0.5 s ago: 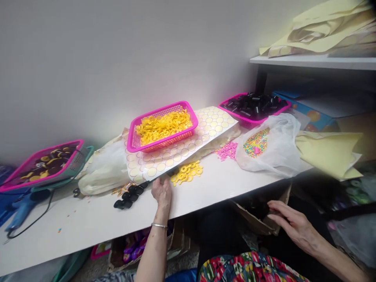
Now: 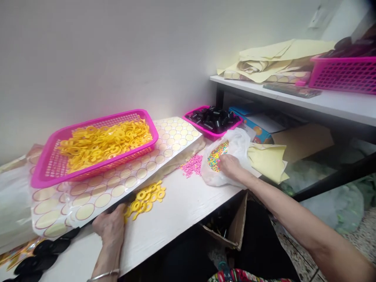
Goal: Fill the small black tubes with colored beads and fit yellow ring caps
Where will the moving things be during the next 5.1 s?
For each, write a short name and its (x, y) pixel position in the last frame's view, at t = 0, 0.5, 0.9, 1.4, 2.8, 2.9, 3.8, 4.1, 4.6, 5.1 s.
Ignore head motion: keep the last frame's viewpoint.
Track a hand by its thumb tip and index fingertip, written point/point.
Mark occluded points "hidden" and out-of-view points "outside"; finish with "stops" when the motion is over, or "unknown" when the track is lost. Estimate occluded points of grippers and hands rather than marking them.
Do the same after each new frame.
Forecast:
small black tube: (129, 198) (168, 186) (203, 176) (203, 175) (211, 170) (209, 172) (192, 193) stops
right hand: (222, 163)/(221, 165) (220, 165)/(218, 167) (220, 166)/(221, 167) (214, 165)/(213, 164) (217, 162)/(215, 163) (217, 163)/(216, 163) (215, 189)/(210, 188) (215, 200)/(209, 201) (231, 207)/(227, 205) (228, 209)/(226, 211)

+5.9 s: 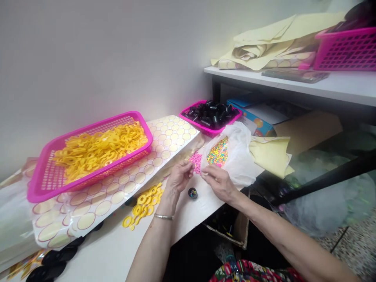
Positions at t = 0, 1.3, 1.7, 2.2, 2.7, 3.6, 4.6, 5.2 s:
small black tube: (193, 193) (203, 198) stops
yellow ring cap: hidden hidden hidden hidden (125, 227) (129, 230) (165, 238) (211, 228)
left hand: (193, 165)/(191, 166) (208, 202)/(207, 197) (207, 204)/(208, 198) (209, 203)/(208, 198) (183, 214)/(176, 206) (125, 224)/(124, 224) (169, 236)/(171, 234) (207, 230)/(211, 214)
right hand: (205, 177)/(202, 178) (207, 199)/(205, 202) (204, 197)/(206, 204) (203, 198)/(204, 203) (228, 239)/(231, 246) (225, 244)/(229, 252) (216, 240)/(212, 240) (214, 237)/(206, 230)

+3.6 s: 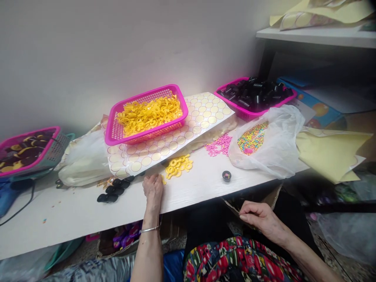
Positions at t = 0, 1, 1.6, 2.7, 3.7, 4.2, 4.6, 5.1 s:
yellow ring cap: (162, 180) (191, 193) (234, 197) (228, 170) (232, 169) (233, 171) (235, 174) (236, 173)
left hand: (159, 176)/(158, 176) (193, 194)/(194, 193) (227, 200)/(234, 188) (227, 172)/(229, 171) (229, 166)/(229, 172) (228, 166)/(228, 174) (231, 169)/(228, 176) (233, 170)/(229, 173)
right hand: (242, 216)/(245, 224) (235, 210)/(231, 209) (234, 207)/(227, 199) (228, 175)/(225, 169) (227, 171)/(229, 167) (225, 175)/(226, 172) (225, 177)/(227, 175) (225, 177)/(230, 175)

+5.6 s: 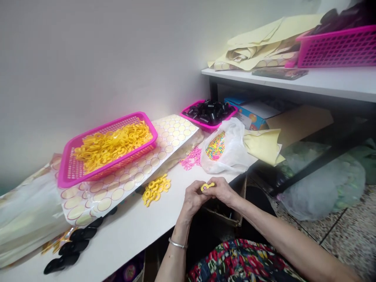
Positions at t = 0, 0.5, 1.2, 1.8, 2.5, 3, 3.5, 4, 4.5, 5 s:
small black tube: (206, 191) (224, 209) (234, 218) (225, 228) hidden hidden hidden hidden hidden hidden
small black tube: (140, 190) (140, 190) (140, 190) (140, 190) (140, 190) (141, 195) (142, 201) (192, 174) (204, 166) (208, 168)
yellow ring cap: (206, 186) (225, 204) (234, 213) (227, 224) hidden hidden hidden hidden hidden hidden
small pink scoop: (215, 157) (215, 157) (215, 157) (215, 157) (215, 157) (215, 157) (212, 155) (210, 152) (209, 160) (210, 164)
left hand: (212, 196)/(208, 187) (231, 210)/(231, 200) (236, 216)/(242, 211) (230, 231)/(233, 224) (160, 216)/(160, 213) unknown
right hand: (204, 191)/(206, 188) (240, 210)/(223, 193) (237, 219)/(227, 203) (224, 233)/(214, 221) (217, 209)/(217, 205) (222, 196)/(220, 197) (215, 156)/(213, 156) (211, 154)/(211, 155) (211, 160)/(212, 163) (211, 163)/(212, 165)

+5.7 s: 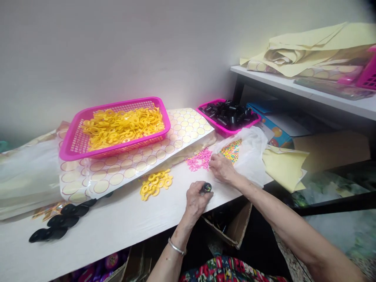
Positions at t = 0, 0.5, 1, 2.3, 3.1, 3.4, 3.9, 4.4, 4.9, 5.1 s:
yellow ring cap: hidden hidden hidden hidden (146, 189) (162, 196) (206, 213) (209, 186) stops
left hand: (211, 194)/(209, 185) (210, 195)/(209, 189) (212, 193)/(211, 191) (212, 193)/(211, 190) (148, 192)/(146, 198) unknown
right hand: (212, 166)/(212, 169) (207, 169)/(205, 169) (210, 188)/(210, 192) (209, 189)/(207, 189) (218, 195)/(218, 199) (219, 195)/(219, 199) (208, 223)/(200, 210) (209, 192)/(207, 187) (206, 193)/(207, 191) (204, 193)/(204, 190)

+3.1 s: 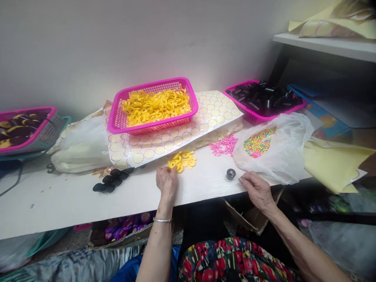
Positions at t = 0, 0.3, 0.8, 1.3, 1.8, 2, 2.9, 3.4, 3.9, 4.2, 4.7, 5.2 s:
yellow ring cap: (171, 165) (187, 173) (232, 193) (233, 170) (229, 171) (230, 172) (229, 174) (232, 175) (242, 175) (246, 173) stops
right hand: (242, 180)/(241, 183) (244, 180)/(243, 183) (234, 202)/(226, 189) (233, 175)/(231, 170) (229, 176)/(230, 174) (227, 176)/(227, 173) (229, 180)/(227, 167) (234, 178)/(231, 168) (239, 181)/(239, 170) (244, 178)/(242, 173) (242, 174)/(240, 176) (241, 174)/(238, 175)

